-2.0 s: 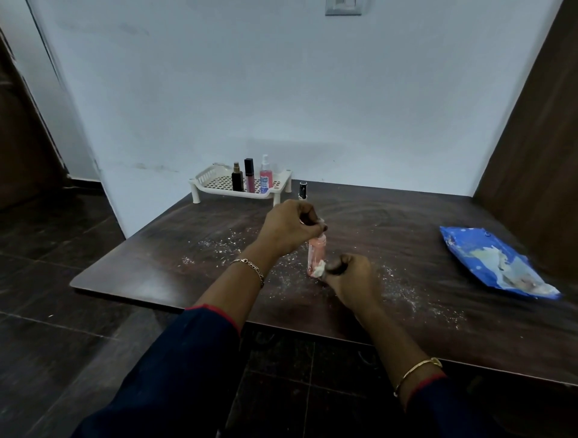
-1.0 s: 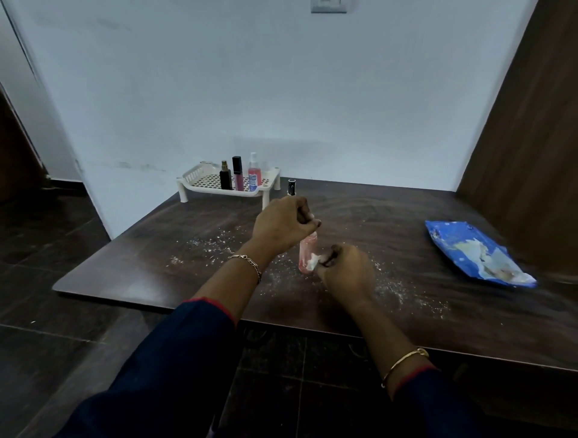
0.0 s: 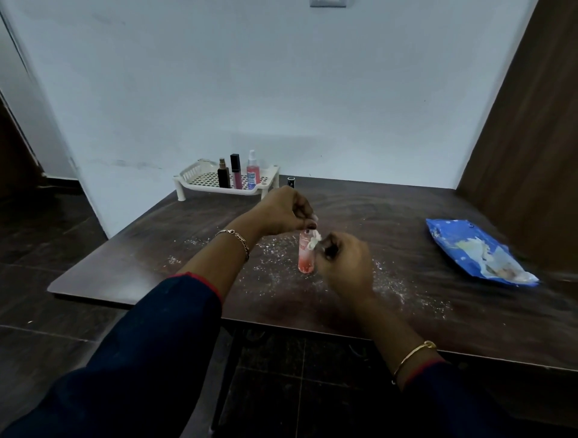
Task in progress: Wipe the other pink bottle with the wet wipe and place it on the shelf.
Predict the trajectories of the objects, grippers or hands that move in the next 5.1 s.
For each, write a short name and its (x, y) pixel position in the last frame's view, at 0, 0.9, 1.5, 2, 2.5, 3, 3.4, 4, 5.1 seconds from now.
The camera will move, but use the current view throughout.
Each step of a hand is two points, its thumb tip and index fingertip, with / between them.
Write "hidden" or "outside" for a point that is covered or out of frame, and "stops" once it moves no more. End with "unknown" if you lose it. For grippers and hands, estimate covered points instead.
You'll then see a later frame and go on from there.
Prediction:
pink spray bottle with silver top: (306, 248) (309, 247) (309, 238) (307, 254) (310, 246) (305, 249) (316, 255) (314, 254) (321, 257)
crumpled white wet wipe: (314, 239) (304, 252) (298, 249) (301, 244) (305, 260) (327, 243) (330, 232) (319, 248) (311, 242)
left hand: (313, 228)/(312, 220) (321, 228)/(313, 222) (320, 228)/(313, 222) (319, 227)/(314, 224) (319, 229)/(314, 222) (312, 232)/(315, 223) (310, 236)/(310, 223) (307, 236)/(307, 223) (325, 228)/(324, 221)
right hand: (321, 250)/(323, 256) (320, 265)/(310, 251) (314, 263)/(311, 256) (320, 257)/(309, 245) (323, 267)/(316, 264) (341, 244)/(336, 240) (333, 238)/(331, 230) (318, 255)/(324, 255) (325, 251)/(321, 244)

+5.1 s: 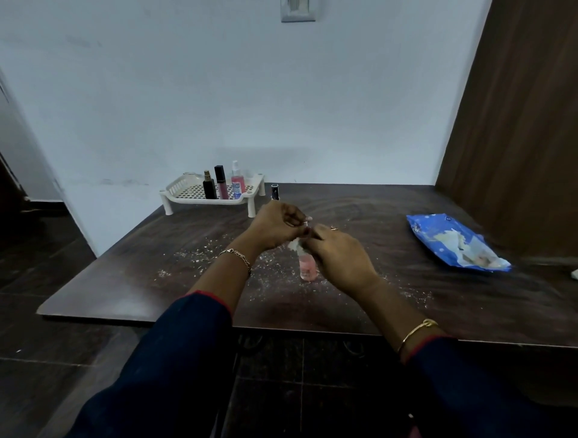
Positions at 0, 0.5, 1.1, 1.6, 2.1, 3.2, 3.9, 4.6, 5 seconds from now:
pink spray bottle with silver top: (306, 258) (301, 253) (293, 238) (284, 241) (288, 250) (274, 236) (265, 224) (257, 219) (261, 224)
crumpled white wet wipe: (295, 245) (321, 266) (302, 253) (284, 251) (281, 237) (293, 217) (282, 253) (282, 244) (268, 206)
left hand: (308, 231)/(306, 223) (292, 235)/(293, 224) (286, 217)/(286, 207) (279, 218)/(275, 213) (283, 218)/(279, 214) (261, 209)/(267, 190) (253, 197)/(250, 184) (256, 216)/(244, 183) (256, 221)/(248, 188)
right hand: (310, 252)/(306, 246) (331, 262)/(325, 260) (310, 251)/(308, 248) (296, 250)/(288, 247) (295, 241)/(287, 233) (290, 224)/(295, 211) (296, 254)/(283, 246) (283, 249)/(284, 239) (275, 209)/(272, 199)

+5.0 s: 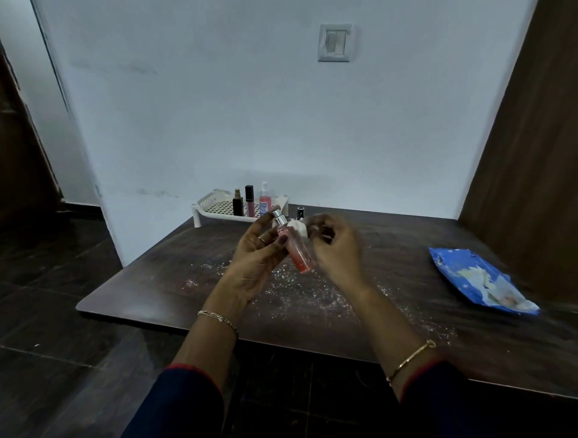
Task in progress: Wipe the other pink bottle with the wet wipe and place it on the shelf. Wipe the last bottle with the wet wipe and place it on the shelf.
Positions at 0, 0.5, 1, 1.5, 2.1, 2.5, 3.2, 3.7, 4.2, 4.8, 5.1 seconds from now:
pink spray bottle with silver top: (294, 245) (282, 242) (259, 238) (267, 238) (227, 213) (220, 197) stops
slim pink bottle with black cap: (301, 215) (301, 215) (301, 215) (301, 215) (301, 215) (301, 215) (301, 215) (301, 215) (300, 226) (319, 241) (326, 270)
crumpled white wet wipe: (299, 228) (298, 264) (260, 234) (270, 236) (265, 247) (251, 230) (254, 232) (279, 239) (320, 238) (343, 252) (348, 261)
left hand: (287, 241)/(281, 210) (277, 241)/(273, 221) (256, 232)/(251, 213) (262, 232)/(263, 218) (225, 208)/(216, 193) (215, 190)/(213, 177) (227, 199)/(222, 181) (272, 188)/(272, 182) (310, 203)/(298, 204) (328, 213)/(319, 213) (338, 239)/(328, 237)
right hand: (306, 232)/(304, 222) (311, 268)/(299, 260) (266, 235)/(260, 226) (274, 236)/(269, 227) (269, 244)/(266, 243) (251, 226)/(250, 225) (254, 230)/(253, 227) (279, 240)/(278, 235) (323, 240)/(324, 234) (347, 255)/(347, 248) (350, 263)/(352, 257)

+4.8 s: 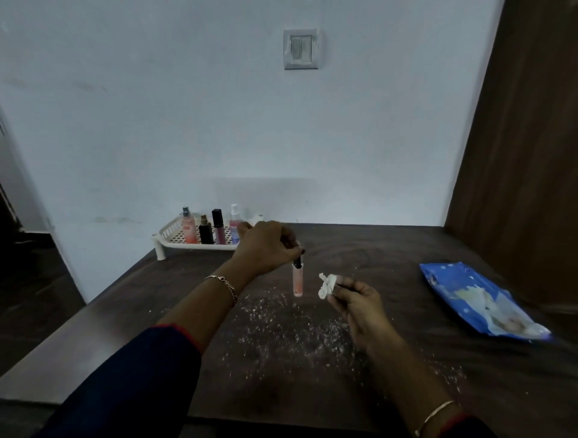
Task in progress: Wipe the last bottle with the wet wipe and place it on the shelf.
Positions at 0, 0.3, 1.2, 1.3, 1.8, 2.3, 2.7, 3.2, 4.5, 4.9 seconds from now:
slim pink bottle with black cap: (298, 275) (307, 317) (305, 322) (304, 322) (302, 324) (301, 324) (302, 324) (303, 324) (300, 318) (298, 317)
crumpled white wet wipe: (327, 285) (333, 298) (308, 285) (305, 289) (301, 296) (302, 298) (306, 292) (307, 293) (303, 287) (301, 292)
left hand: (305, 241)/(296, 242) (319, 275)/(307, 271) (292, 266)/(302, 290) (294, 267)/(300, 288) (292, 273)/(297, 285) (298, 278)/(301, 286) (298, 276)/(303, 284) (300, 275)/(302, 288) (301, 278)/(300, 274) (294, 280)/(294, 279)
right hand: (331, 289)/(331, 280) (336, 300)/(337, 293) (314, 288)/(317, 283) (308, 295)/(311, 289) (302, 304)/(311, 309) (301, 307)/(311, 309) (303, 299)/(312, 298) (306, 301)/(313, 297) (306, 292)/(312, 288) (306, 299)/(311, 301)

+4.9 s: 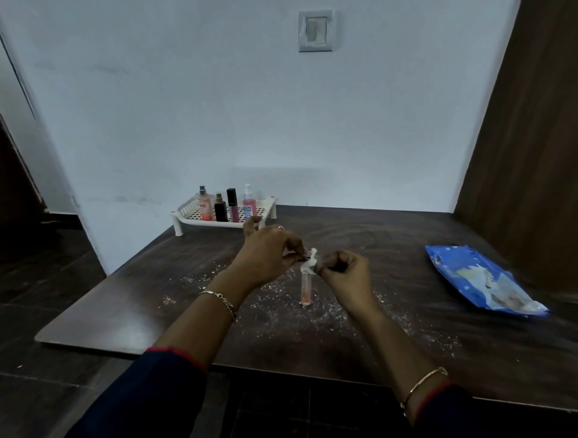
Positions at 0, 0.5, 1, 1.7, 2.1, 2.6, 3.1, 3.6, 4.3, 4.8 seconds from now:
slim pink bottle with black cap: (306, 281) (305, 280) (305, 283) (306, 282) (305, 283) (304, 282) (304, 282) (285, 260) (296, 271) (301, 274)
crumpled white wet wipe: (310, 262) (310, 259) (308, 283) (315, 268) (307, 279) (304, 300) (309, 299) (297, 264) (317, 278) (313, 254)
left hand: (303, 250)/(303, 249) (301, 251)/(301, 252) (318, 258)/(302, 257) (311, 259)/(302, 259) (312, 261)/(303, 261) (312, 260)/(304, 261) (313, 262)/(312, 253) (279, 259)/(271, 246) (273, 266)/(267, 249) (305, 286)/(294, 274)
right hand: (314, 268)/(319, 270) (313, 265)/(315, 259) (308, 286)/(316, 270) (315, 270)/(308, 267) (310, 280)/(313, 279) (301, 304)/(312, 300) (313, 303)/(310, 293) (306, 274)/(301, 260) (328, 271)/(310, 273) (312, 268)/(306, 256)

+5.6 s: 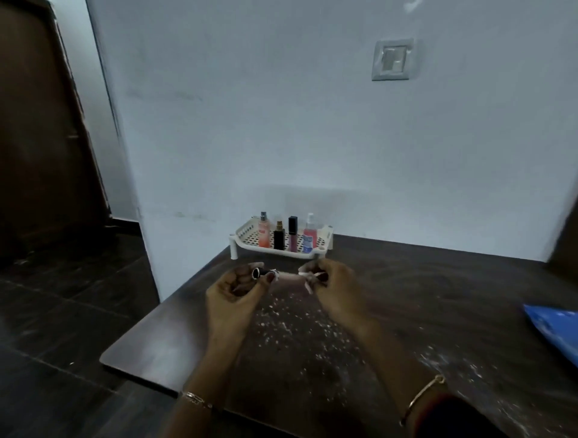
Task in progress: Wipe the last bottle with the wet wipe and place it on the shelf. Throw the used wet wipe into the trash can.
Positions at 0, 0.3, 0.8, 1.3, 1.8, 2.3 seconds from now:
slim pink bottle with black cap: (283, 275) (241, 225) (246, 225) (248, 227) (248, 227) hidden
crumpled white wet wipe: (308, 278) (288, 270) (280, 272) (287, 266) (358, 269) outside
left hand: (272, 278)/(262, 265) (239, 219)/(232, 209) (249, 218)/(248, 210) (251, 211)/(249, 198) (366, 235)/(355, 242) outside
right hand: (305, 277)/(299, 268) (286, 265)/(285, 263) (279, 268)/(278, 264) (287, 263)/(285, 259) (359, 271)/(362, 261) outside

